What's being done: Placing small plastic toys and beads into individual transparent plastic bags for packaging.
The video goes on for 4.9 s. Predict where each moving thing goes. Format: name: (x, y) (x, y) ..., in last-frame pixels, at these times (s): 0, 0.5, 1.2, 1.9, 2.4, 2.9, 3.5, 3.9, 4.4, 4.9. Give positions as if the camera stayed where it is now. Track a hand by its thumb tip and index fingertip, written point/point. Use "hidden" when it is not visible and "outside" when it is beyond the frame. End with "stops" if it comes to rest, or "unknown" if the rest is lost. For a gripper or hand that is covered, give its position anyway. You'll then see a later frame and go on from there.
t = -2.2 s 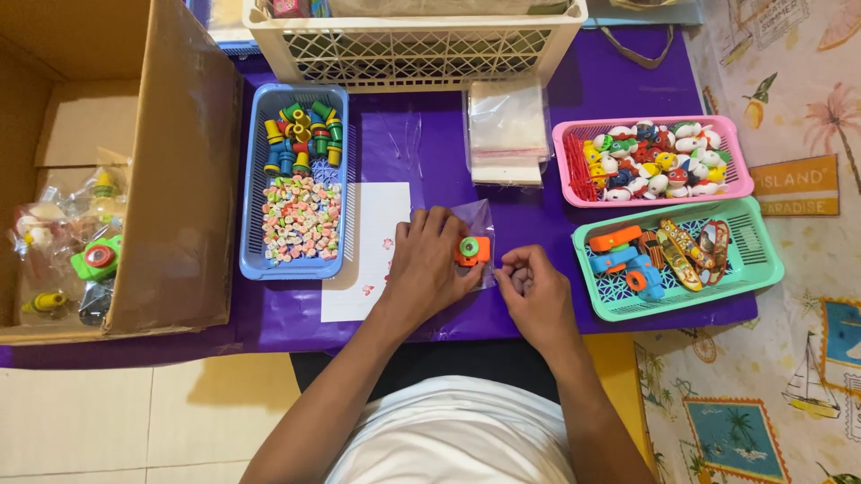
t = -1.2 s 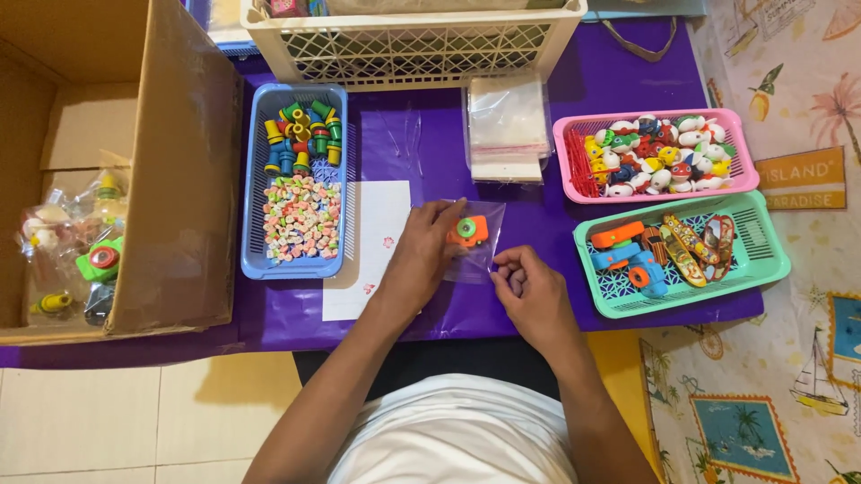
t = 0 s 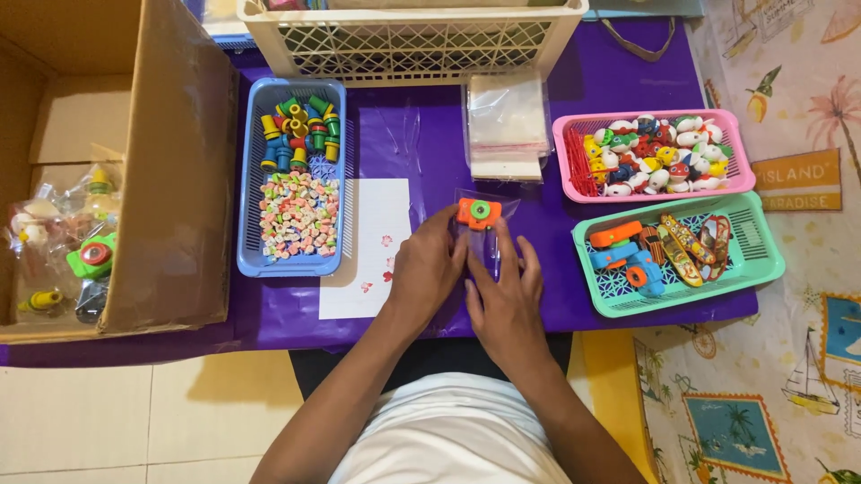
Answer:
orange toy camera with green lens: (479, 212) (475, 208) (475, 214) (471, 241) (460, 287) (465, 279) (468, 276) (471, 276) stops
small clear plastic bag: (483, 234) (481, 232) (480, 239) (490, 254) (498, 282) (485, 257) (485, 253) (482, 251) (483, 256) (476, 261)
left hand: (466, 236)/(459, 207) (464, 240)/(451, 203) (469, 235)/(462, 201) (487, 275)/(494, 199) (472, 302)/(485, 252) (474, 281)/(466, 244) (455, 257)/(458, 240) (451, 252)/(458, 239) (457, 256)/(441, 223) (448, 248)/(448, 246)
right hand: (473, 282)/(468, 257) (475, 276)/(472, 231) (482, 277)/(480, 241) (524, 259)/(488, 264) (537, 242)/(525, 220) (502, 258)/(500, 258) (500, 262)/(517, 247) (505, 254)/(507, 262) (510, 264)/(511, 272) (515, 259)/(515, 265)

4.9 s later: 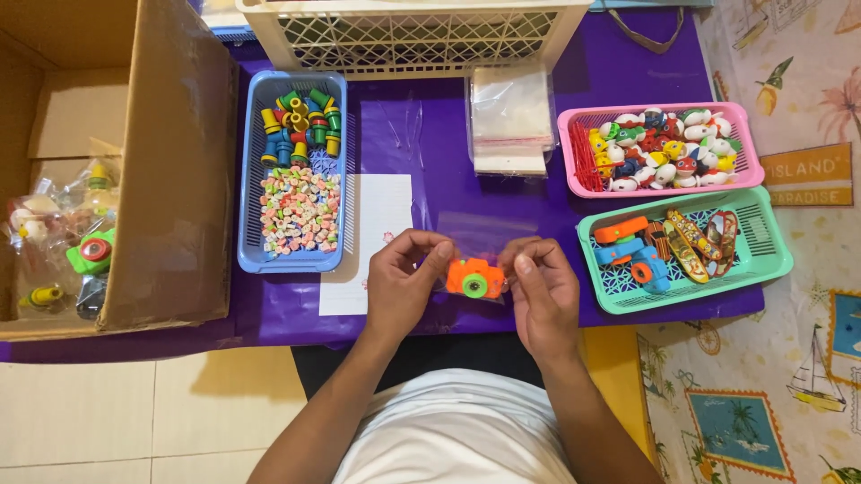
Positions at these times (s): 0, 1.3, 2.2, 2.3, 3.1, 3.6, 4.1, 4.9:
orange toy camera with green lens: (475, 280) (470, 288) (459, 268) (457, 268) (454, 264) (464, 270) (471, 278) (485, 299)
small clear plastic bag: (478, 258) (475, 263) (457, 242) (457, 242) (450, 234) (459, 243) (470, 253) (485, 275)
left hand: (450, 244)/(450, 242) (456, 241)/(458, 240) (428, 223)/(437, 227) (428, 221)/(437, 226) (420, 219)/(431, 222) (436, 225)/(443, 233) (446, 234)/(452, 237) (464, 255)/(462, 265)
right hand: (518, 256)/(518, 262) (508, 252)/(503, 266) (493, 285)/(494, 283) (492, 282)/(492, 283) (492, 280)/(491, 284) (510, 258)/(500, 251) (504, 232)/(498, 238) (515, 255)/(509, 264)

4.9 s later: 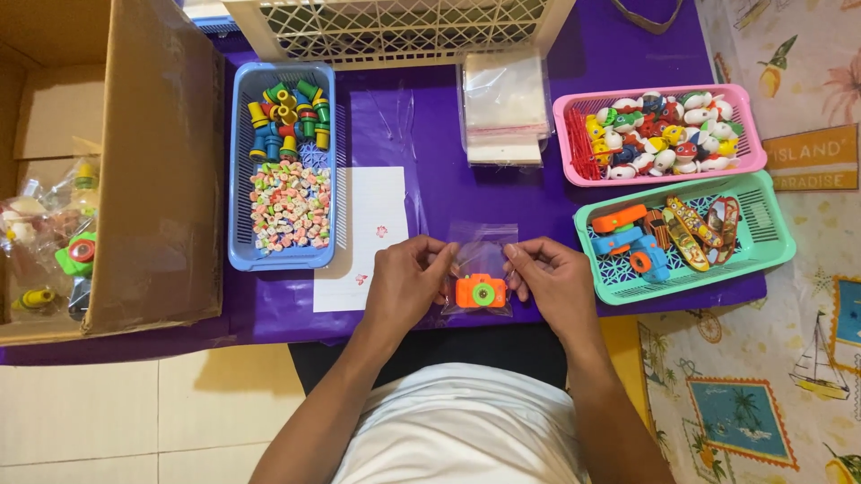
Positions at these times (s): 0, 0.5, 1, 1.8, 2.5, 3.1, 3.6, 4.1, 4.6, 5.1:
orange toy camera with green lens: (480, 292) (474, 290) (478, 291) (471, 288) (481, 265) (479, 272) (474, 277) (465, 275) (467, 274) (471, 291)
small clear plastic bag: (480, 268) (474, 267) (476, 267) (471, 264) (481, 249) (488, 251) (481, 249) (472, 246) (474, 245) (483, 267)
left hand: (458, 247)/(457, 258) (447, 245)/(436, 233) (476, 272)/(475, 262) (453, 257)/(431, 236) (455, 246)/(452, 236) (481, 270)/(464, 227) (487, 280)/(479, 244) (480, 273)/(474, 248) (484, 282)/(474, 244) (492, 309)/(491, 267)
right hand: (510, 247)/(505, 256) (505, 252)/(504, 257) (500, 254)/(493, 248) (511, 248)/(520, 237) (518, 244)/(518, 230) (521, 242)/(515, 241) (517, 241)/(514, 239) (511, 241)/(507, 250) (513, 242)/(510, 250) (504, 235)/(497, 230)

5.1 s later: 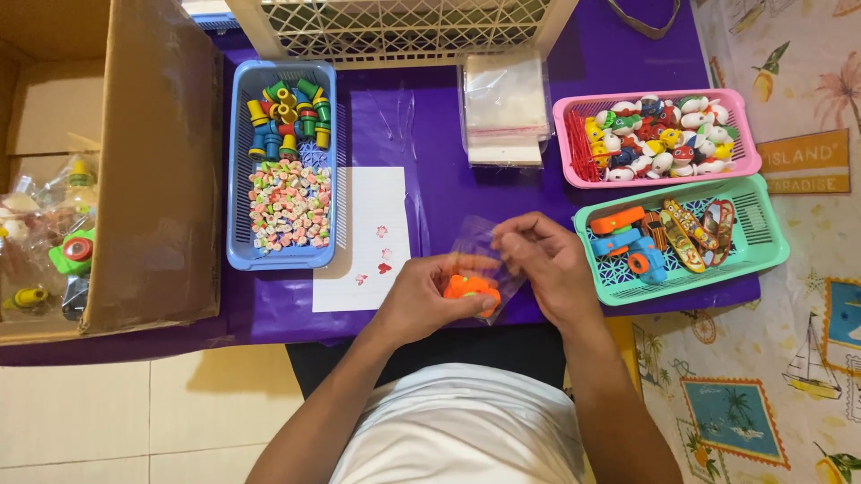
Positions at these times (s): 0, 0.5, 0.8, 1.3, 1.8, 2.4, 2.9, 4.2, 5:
orange toy camera with green lens: (472, 292) (473, 298) (476, 290) (476, 286) (468, 287) (468, 283) (466, 283) (323, 255) (353, 275)
small clear plastic bag: (484, 268) (487, 275) (488, 271) (482, 269) (471, 268) (469, 270) (469, 270) (330, 238) (363, 251)
thin clear adhesive backing strip: hidden hidden hidden hidden hidden hidden hidden (435, 181) (396, 137)
left hand: (493, 309)/(493, 267) (493, 310)/(494, 263) (489, 280)/(495, 259) (470, 250)/(475, 237) (465, 247)/(468, 238) (466, 258)/(472, 244) (468, 262)/(474, 250) (276, 217)/(273, 205) (330, 229)/(335, 216)
right hand: (505, 236)/(498, 230) (495, 235)/(492, 235) (491, 239)/(491, 240) (491, 236)/(490, 237) (488, 246)/(483, 240) (475, 242)/(471, 240) (486, 243)/(483, 244) (452, 137)/(454, 140) (402, 114)/(396, 100)

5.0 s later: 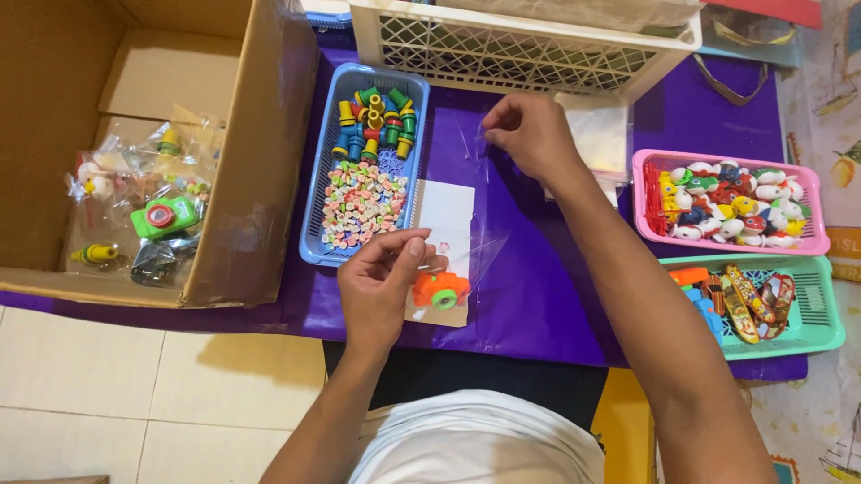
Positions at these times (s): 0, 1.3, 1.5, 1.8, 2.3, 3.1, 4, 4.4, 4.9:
orange toy camera with green lens: (440, 290) (482, 303) (497, 306) (518, 319) (534, 325) (534, 327) (545, 336) (540, 327) (543, 325)
small clear plastic bag: (453, 269) (496, 276) (504, 281) (527, 294) (544, 299) (540, 300) (545, 311) (539, 305) (544, 302)
left hand: (426, 242)/(429, 230) (460, 242)/(467, 234) (469, 244)/(474, 237) (488, 258)/(495, 253) (530, 289)/(522, 267) (515, 278)/(518, 277) (522, 288)/(519, 277) (515, 284)/(514, 267) (526, 283)/(519, 258)
right hand: (489, 137)/(486, 124) (593, 176)/(544, 186) (591, 274)/(543, 260) (557, 287)/(555, 293) (578, 295)/(574, 304) (570, 298)/(563, 307) (569, 304)/(570, 302) (568, 287)/(573, 277) (575, 288)/(575, 273)

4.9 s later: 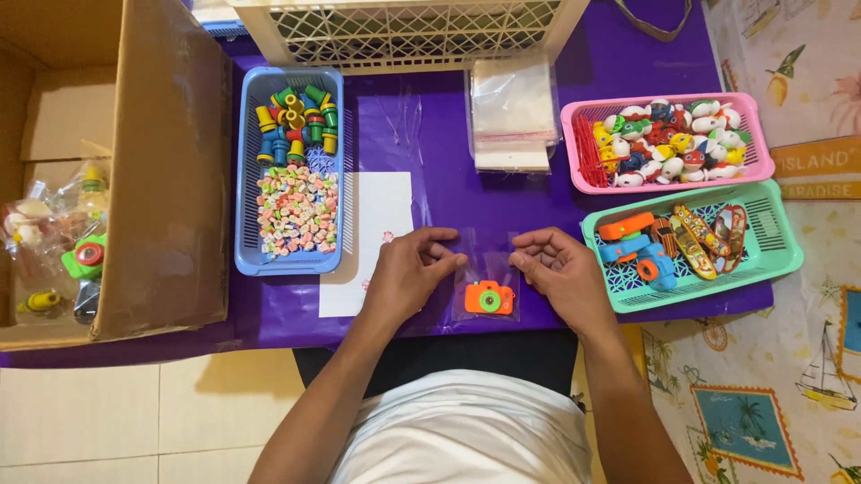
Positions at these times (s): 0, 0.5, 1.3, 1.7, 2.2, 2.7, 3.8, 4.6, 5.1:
orange toy camera with green lens: (488, 298) (487, 296) (484, 290) (483, 290) (482, 287) (482, 287) (476, 281) stops
small clear plastic bag: (486, 276) (484, 274) (481, 268) (481, 269) (481, 265) (480, 268) (475, 265) stops
left hand: (462, 259)/(454, 236) (463, 258)/(458, 239) (455, 245)/(454, 236) (469, 245)/(457, 231) (462, 241)/(458, 237) (465, 243)/(462, 233) (457, 237)/(457, 224) (455, 236)/(457, 223) (456, 233)/(468, 226)

